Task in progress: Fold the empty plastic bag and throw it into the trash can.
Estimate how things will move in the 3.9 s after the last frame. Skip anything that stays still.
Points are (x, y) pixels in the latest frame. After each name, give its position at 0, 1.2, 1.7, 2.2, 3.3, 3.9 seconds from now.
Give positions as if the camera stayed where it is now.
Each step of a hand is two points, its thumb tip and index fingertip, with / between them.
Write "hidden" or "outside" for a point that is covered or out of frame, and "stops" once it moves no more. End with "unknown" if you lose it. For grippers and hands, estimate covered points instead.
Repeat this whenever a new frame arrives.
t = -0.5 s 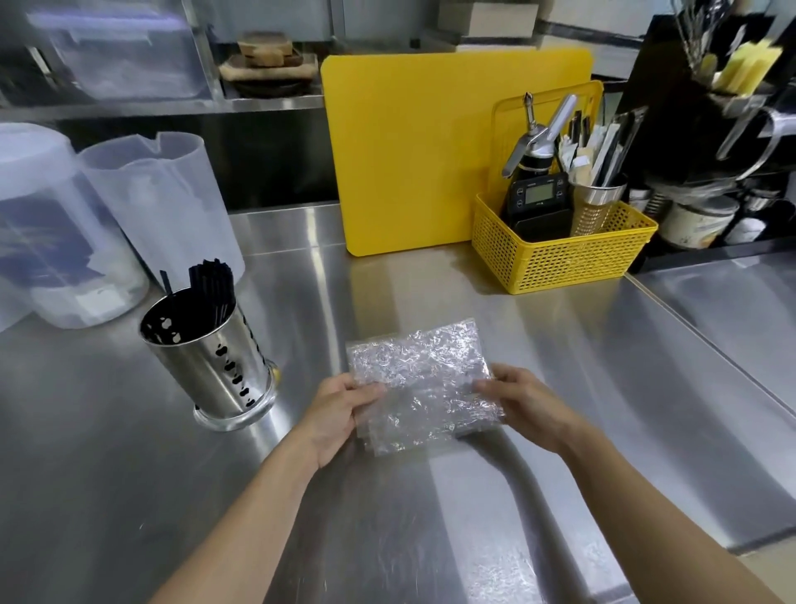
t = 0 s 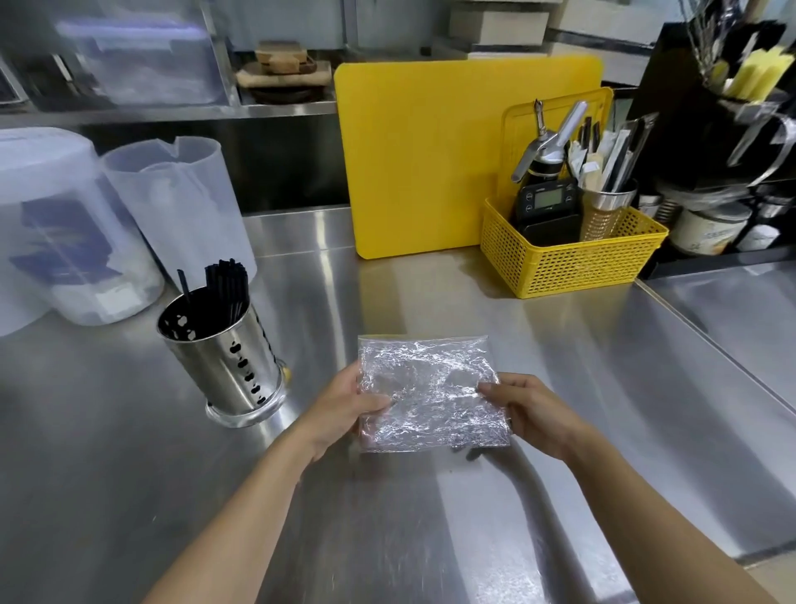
clear plastic bag: (432, 394) (400, 411) (474, 462) (791, 566) outside outside
left hand: (392, 398)/(392, 378) (345, 409)/(328, 379) (414, 442)/(401, 450) (702, 525)/(691, 532) outside outside
right hand: (476, 391)/(460, 391) (447, 415)/(448, 393) (531, 480)/(565, 452) outside outside outside

